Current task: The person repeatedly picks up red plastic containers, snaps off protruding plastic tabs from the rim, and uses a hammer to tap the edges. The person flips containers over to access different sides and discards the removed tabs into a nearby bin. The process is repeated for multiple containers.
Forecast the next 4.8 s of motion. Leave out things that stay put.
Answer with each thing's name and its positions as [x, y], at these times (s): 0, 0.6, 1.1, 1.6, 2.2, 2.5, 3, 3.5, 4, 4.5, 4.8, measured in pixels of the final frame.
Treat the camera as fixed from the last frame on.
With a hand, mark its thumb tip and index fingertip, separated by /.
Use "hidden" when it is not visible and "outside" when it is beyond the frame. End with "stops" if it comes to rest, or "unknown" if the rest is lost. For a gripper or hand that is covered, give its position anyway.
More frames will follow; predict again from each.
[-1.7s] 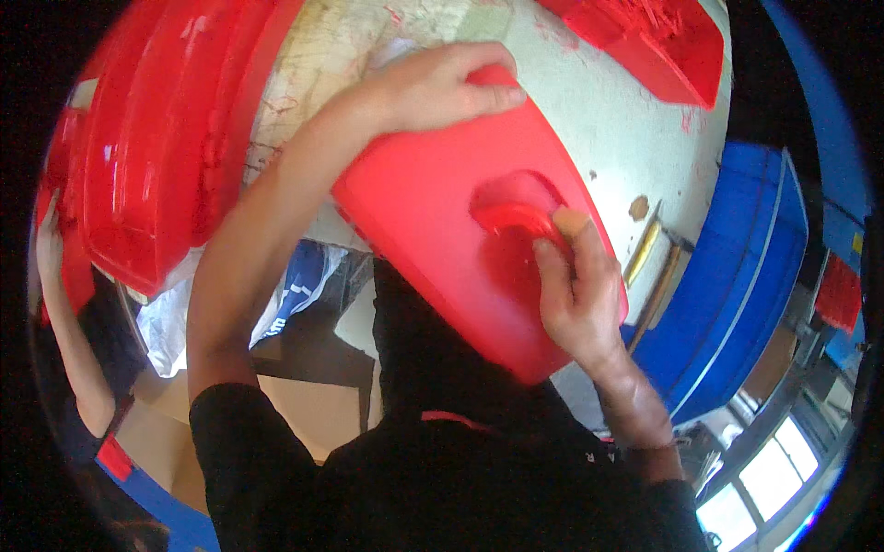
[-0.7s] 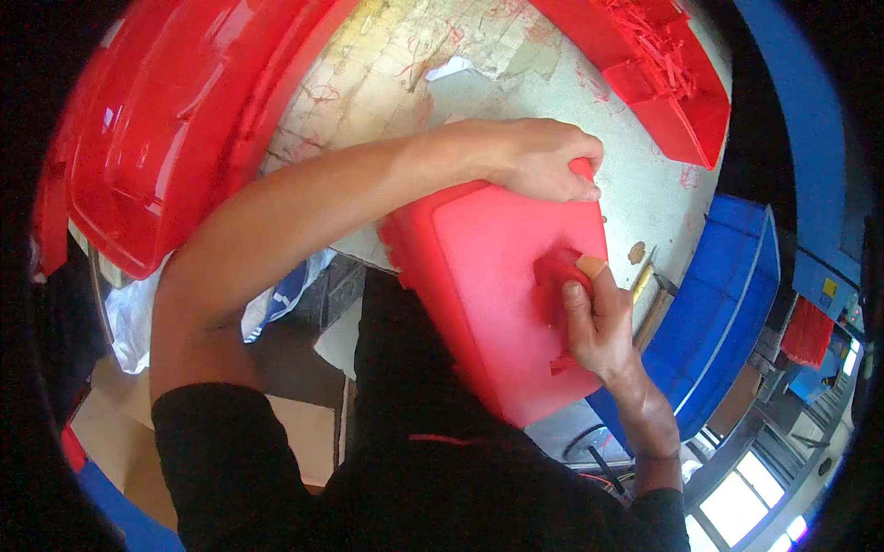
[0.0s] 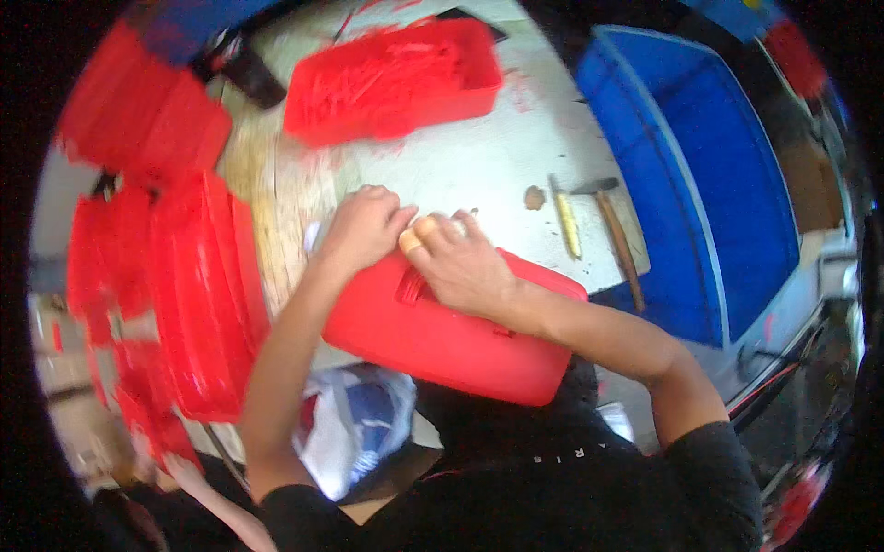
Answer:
red plastic toolbox lid with handle: [453, 324] [427, 412] [392, 357] [424, 344] [420, 334] [414, 339] [71, 383] [186, 285] [140, 309] [122, 326] [132, 254]
red plastic toolbox lid with handle: hidden hidden hidden hidden hidden hidden hidden [766, 113] [690, 173] [655, 187] [642, 193]
yellow-handled trimming knife: [566, 221] [570, 243] [607, 293] [503, 328] [528, 374] [510, 354] [497, 243] [558, 194] stops
left hand: [414, 211]/[403, 210] [387, 381]/[381, 366] [348, 412]/[335, 362] [391, 369]/[388, 332] [411, 382]/[401, 338] [426, 387]/[402, 339] [113, 407]/[88, 365] [182, 282]/[167, 288] [129, 286]/[120, 295] [105, 301]/[85, 304] [180, 293]/[148, 286]
right hand: [436, 259]/[422, 227] [574, 259]/[570, 250] [603, 286]/[586, 287] [505, 329]/[513, 333] [532, 369]/[542, 370] [501, 367]/[510, 344] [502, 261]/[501, 234] [733, 211]/[734, 209] [702, 174]/[699, 160] [696, 156]/[695, 132] [660, 192]/[665, 162]

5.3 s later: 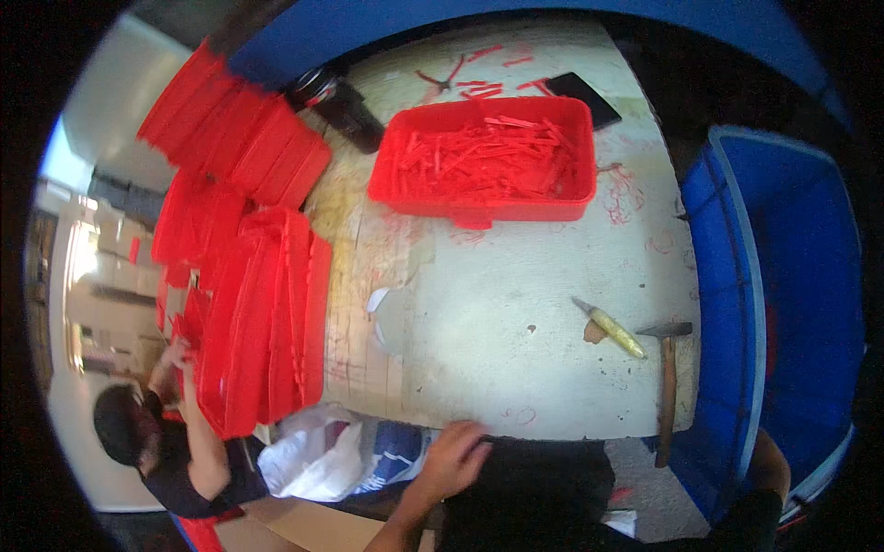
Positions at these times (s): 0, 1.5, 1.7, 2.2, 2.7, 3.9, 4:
red plastic toolbox lid with handle: [768, 352] [474, 372] [474, 376] [405, 408] [448, 404] [475, 418] [474, 418]
small red plastic pin strip: hidden hidden [480, 124] [437, 366] [536, 467] [508, 318] [506, 319]
left hand: [485, 449]/[485, 432] [475, 457]/[478, 440] [491, 461]/[488, 439] [410, 418]/[364, 329] [507, 454]/[533, 438] [490, 326]/[486, 304] [492, 323]/[486, 303]
right hand: [712, 414]/[713, 391] [499, 132]/[506, 124] [477, 124]/[481, 116] [467, 392]/[453, 358] [545, 481]/[538, 476] [515, 326]/[532, 335] [510, 326]/[527, 335]

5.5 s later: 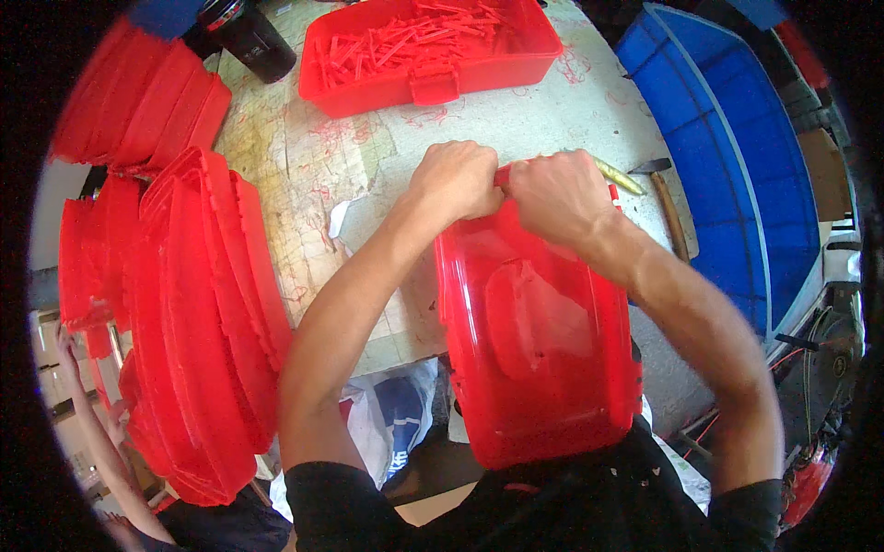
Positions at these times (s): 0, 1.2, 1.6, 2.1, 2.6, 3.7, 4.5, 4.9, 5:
red plastic toolbox lid with handle: [539, 320] [532, 312] [530, 310] [510, 309] [491, 301] [472, 292] [471, 304] [514, 307] [514, 308]
small red plastic pin strip: hidden hidden hidden [487, 29] outside [691, 264] [549, 176] hidden hidden
left hand: [486, 194]/[471, 186] [470, 190]/[458, 183] [470, 190]/[456, 184] [469, 195]/[446, 200] [364, 221]/[341, 202] [589, 245]/[579, 224] [507, 172]/[504, 141] [480, 194]/[472, 172] [484, 200]/[469, 176]
right hand: [520, 193]/[531, 196] [513, 190]/[518, 194] [510, 184]/[517, 186] [498, 35]/[500, 35] outside/[530, 1] [689, 272]/[684, 271] [565, 185]/[567, 182] [543, 197]/[543, 190] [536, 195]/[535, 187]

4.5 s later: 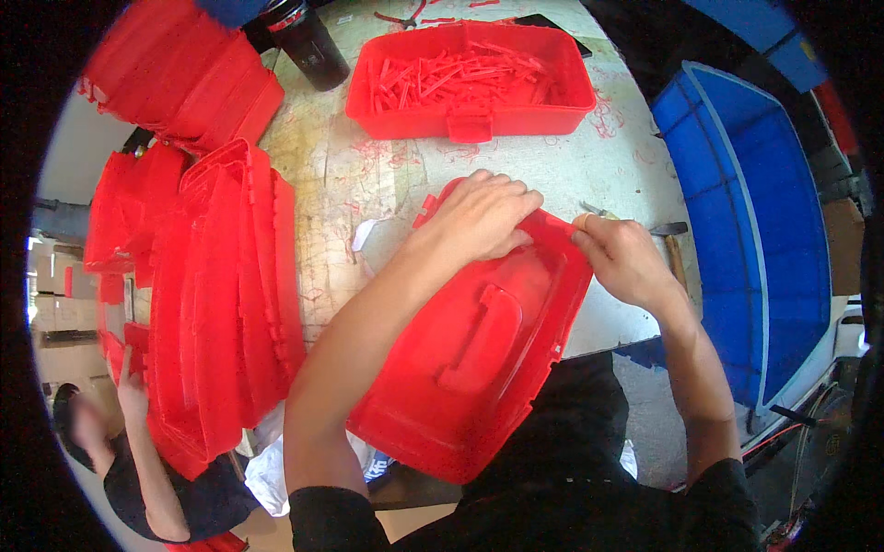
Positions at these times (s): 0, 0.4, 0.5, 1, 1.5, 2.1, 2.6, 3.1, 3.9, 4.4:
red plastic toolbox lid with handle: [470, 335] [511, 345] [511, 346] [511, 347] [512, 345] [510, 344] [513, 344] [513, 353] [513, 342] [510, 345]
left hand: [525, 218]/[527, 188] [497, 234]/[494, 212] [500, 240]/[491, 215] [503, 237]/[482, 224] [495, 242]/[472, 229] [492, 235]/[476, 230] [496, 236]/[478, 229] [490, 234]/[478, 228] [486, 225]/[476, 220] [491, 222]/[474, 217]
right hand: [577, 238]/[580, 235] [555, 247]/[556, 239] [548, 243]/[549, 236] [541, 238]/[545, 233] [533, 238]/[538, 234] [528, 235]/[532, 233] [525, 230]/[531, 228] [517, 236]/[524, 240] [521, 228]/[526, 227] [515, 223]/[523, 223]

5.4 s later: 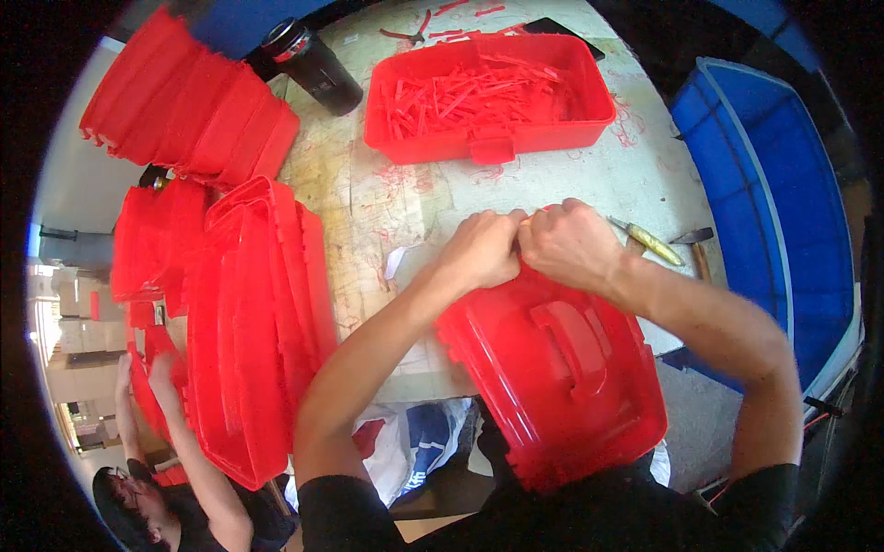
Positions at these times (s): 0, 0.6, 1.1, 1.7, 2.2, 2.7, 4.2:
red plastic toolbox lid with handle: [552, 362] [553, 360] [549, 352] [520, 363] stops
left hand: [511, 248]/[517, 233] [509, 243]/[517, 227] [506, 241]/[520, 218] [495, 254]/[514, 223] [473, 201]/[510, 204] [494, 246]/[501, 230] [490, 230]/[492, 203]
right hand: [541, 242]/[547, 237] [541, 236]/[546, 233] [536, 242]/[548, 241] [530, 251]/[536, 251] [509, 252]/[533, 251] [526, 246]/[534, 244] [541, 232]/[550, 221]

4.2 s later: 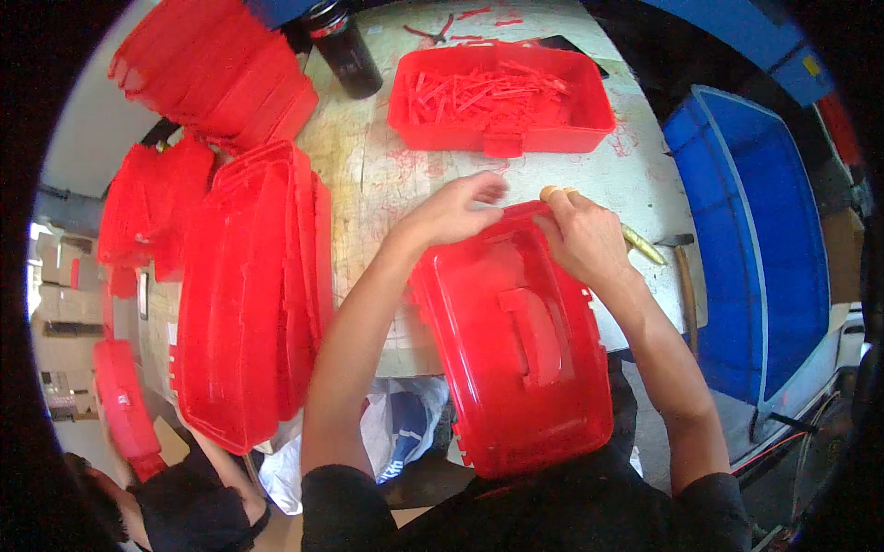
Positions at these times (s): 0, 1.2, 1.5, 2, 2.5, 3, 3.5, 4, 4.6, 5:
red plastic toolbox lid with handle: [515, 342] [506, 303] [508, 301] [513, 302] [511, 301] [500, 304] [494, 309] [494, 307] [494, 293] [473, 307]
yellow-handled trimming knife: [639, 244] [640, 333] [616, 285] [612, 276] [619, 342] [627, 272] [631, 270] [639, 318] [628, 320] [659, 351]
left hand: [495, 215]/[497, 192] [530, 237]/[512, 196] [546, 233]/[524, 224] [548, 234]/[527, 223] [549, 231]/[524, 219] [552, 228]/[526, 223] [558, 224]/[536, 217] [554, 222]/[531, 212] [541, 219]/[512, 211] [377, 269]/[363, 280]
right hand: [542, 220]/[550, 212] [642, 315]/[629, 328] [619, 275]/[608, 294] [613, 270]/[604, 288] [624, 344]/[618, 353] [635, 277]/[637, 280] [638, 270]/[645, 277] [644, 322]/[650, 328] [617, 320]/[626, 323] [653, 356]/[652, 353]

